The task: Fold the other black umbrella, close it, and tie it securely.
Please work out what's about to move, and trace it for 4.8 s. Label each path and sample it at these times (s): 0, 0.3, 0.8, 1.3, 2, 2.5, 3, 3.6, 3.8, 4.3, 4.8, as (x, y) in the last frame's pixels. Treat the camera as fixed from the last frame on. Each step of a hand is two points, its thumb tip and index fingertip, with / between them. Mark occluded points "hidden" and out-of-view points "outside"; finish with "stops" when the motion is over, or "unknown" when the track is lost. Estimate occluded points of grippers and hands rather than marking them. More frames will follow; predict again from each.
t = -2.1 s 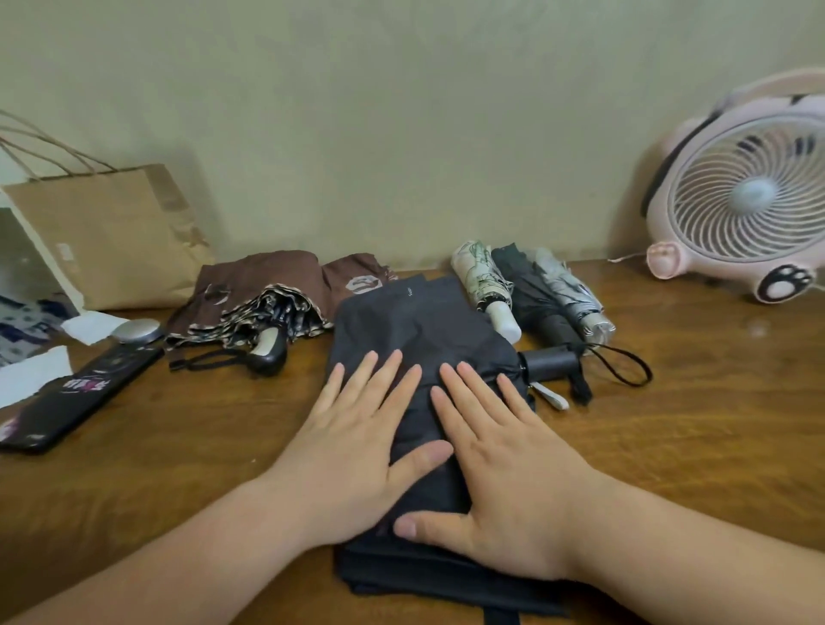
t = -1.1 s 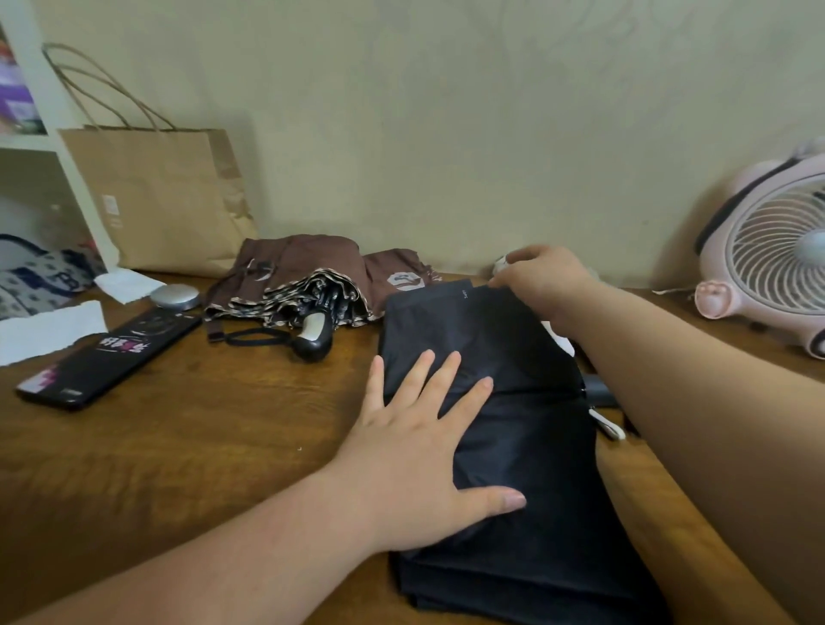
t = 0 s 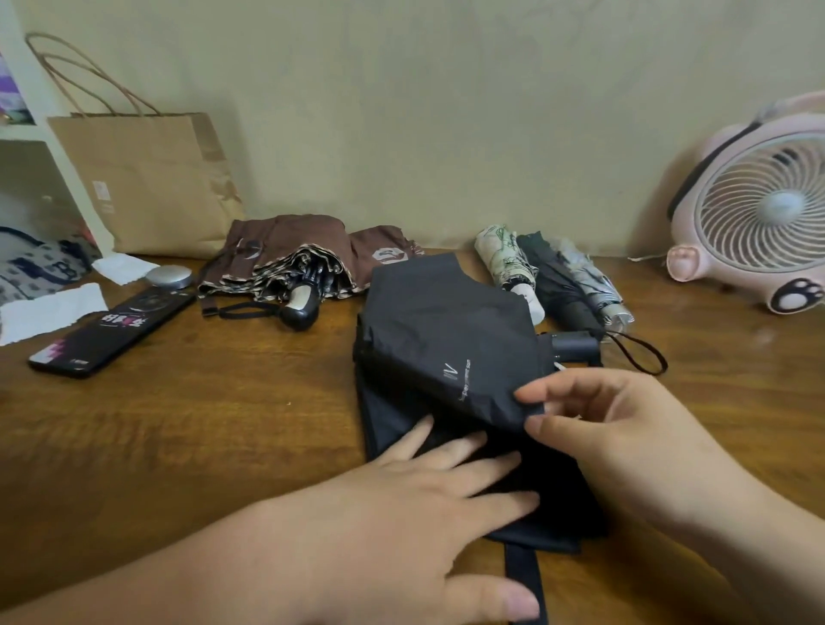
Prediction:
black folding umbrella with UV print: (458, 367) (458, 370) (459, 378) (461, 382) (463, 376) (458, 368) (471, 377) (478, 378) (472, 384) (460, 393) (462, 379)
left hand: (534, 585)/(549, 474) (439, 487)/(442, 482) (390, 377)/(386, 385) (373, 414)/(367, 446) (502, 399)/(506, 332) (511, 464)/(532, 397) (505, 365)/(500, 313) (437, 426)/(462, 381) (400, 421)/(443, 386) (411, 464)/(437, 389) (419, 326)/(379, 362)
right hand: (523, 423)/(515, 403) (524, 434)/(526, 430) (527, 457)/(512, 427) (552, 456)/(536, 447) (540, 483)/(543, 489) (446, 384)/(445, 331) (458, 402)/(469, 326) (467, 482)/(440, 454) (482, 478)/(470, 472) (468, 403)/(468, 403) (412, 443)/(411, 355)

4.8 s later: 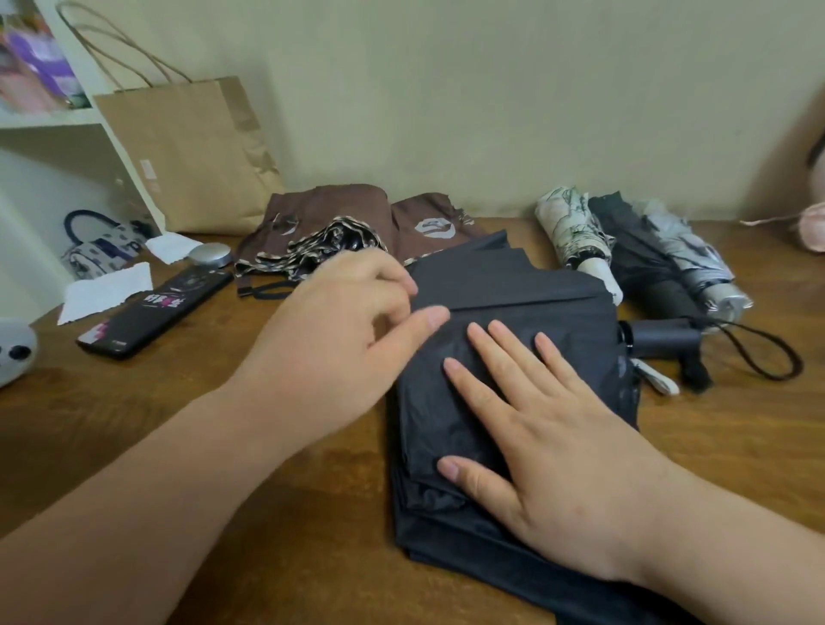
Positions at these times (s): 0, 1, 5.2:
black folding umbrella with UV print: (509, 380) (501, 364) (506, 375)
left hand: (453, 315)/(403, 359) (445, 259)/(437, 251) (430, 308)/(420, 328)
right hand: (443, 459)/(447, 347) (438, 453)/(448, 359) (471, 422)/(461, 340)

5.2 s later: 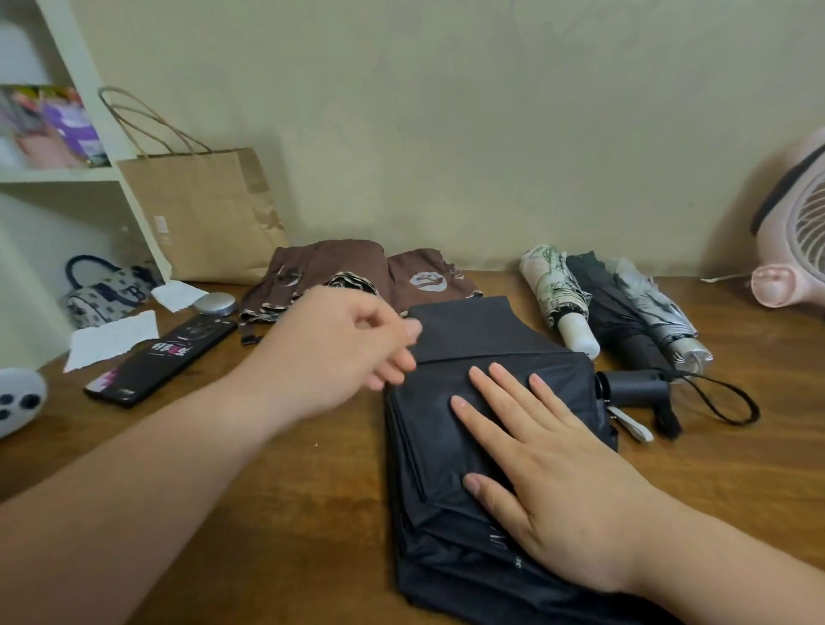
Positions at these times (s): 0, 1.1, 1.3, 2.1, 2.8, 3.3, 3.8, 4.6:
black folding umbrella with UV print: (496, 425) (488, 405) (498, 403) (509, 445) (507, 445) (505, 439) (485, 442) (487, 448)
left hand: (428, 364)/(418, 382) (437, 246)/(432, 271) (428, 250)/(434, 276) (461, 474)/(452, 484) (469, 439)/(440, 455) (530, 453)/(531, 367) (498, 458)/(476, 352) (424, 492)/(415, 504)
right hand: (465, 470)/(454, 392) (465, 471)/(456, 395) (467, 470)/(451, 382) (555, 441)/(598, 417) (534, 471)/(546, 465) (540, 487)/(561, 493) (459, 381)/(465, 339) (443, 476)/(455, 359)

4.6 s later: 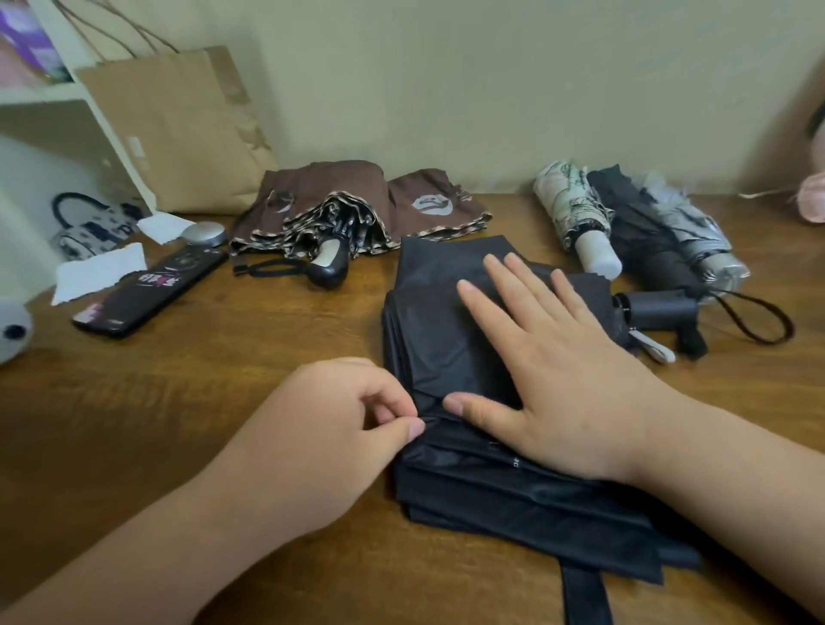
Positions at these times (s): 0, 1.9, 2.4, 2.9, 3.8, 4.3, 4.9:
black folding umbrella with UV print: (496, 367) (502, 326) (512, 339) (526, 356) (504, 376) (520, 386) (518, 379)
left hand: (428, 413)/(419, 424) (440, 177)/(423, 177) unknown
right hand: (448, 395)/(462, 276) (497, 403)/(464, 402) unknown

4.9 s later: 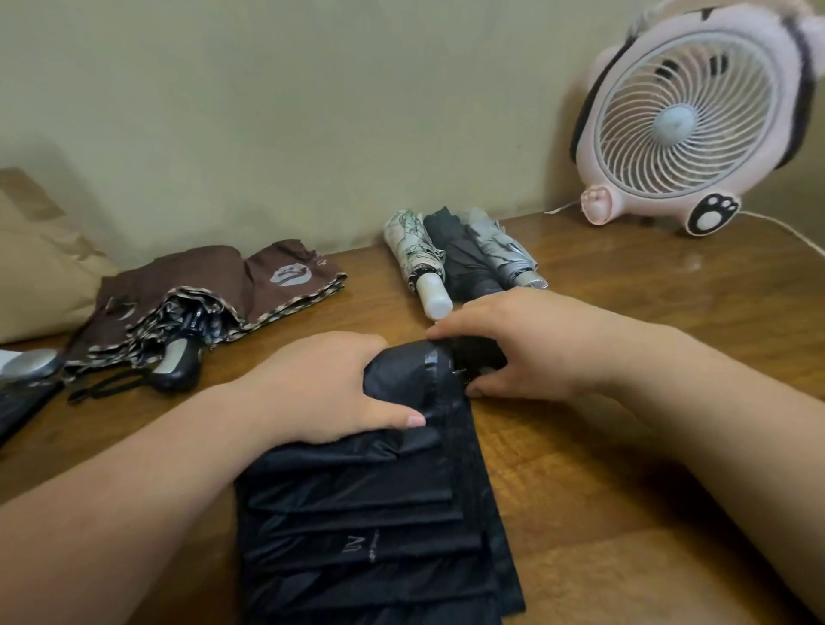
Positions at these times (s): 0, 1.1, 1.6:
black folding umbrella with UV print: (367, 438) (378, 376) (304, 350)
left hand: (431, 416)/(381, 385) (405, 372)/(376, 322) (382, 393)/(349, 291)
right hand: (462, 386)/(417, 323) (504, 209)/(466, 211) (286, 235)/(303, 238)

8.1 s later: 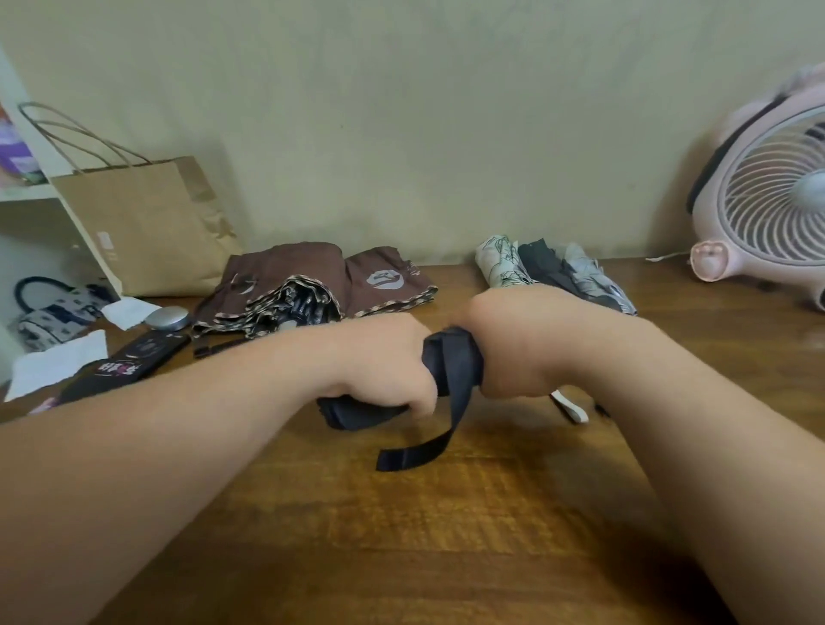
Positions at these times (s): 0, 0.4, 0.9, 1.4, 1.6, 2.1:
black folding umbrella with UV print: (451, 365) (481, 393) (465, 430) (468, 418) (464, 429) (473, 404)
left hand: (422, 418)/(407, 395) (450, 384)/(462, 360) (427, 467)/(438, 435) (449, 455)/(458, 400) (453, 458)/(454, 425) (466, 435)/(436, 425)
right hand: (483, 379)/(481, 368) (506, 422)/(520, 398) (475, 468)/(477, 433) (471, 455)/(471, 412) (479, 465)/(465, 420) (468, 436)/(457, 394)

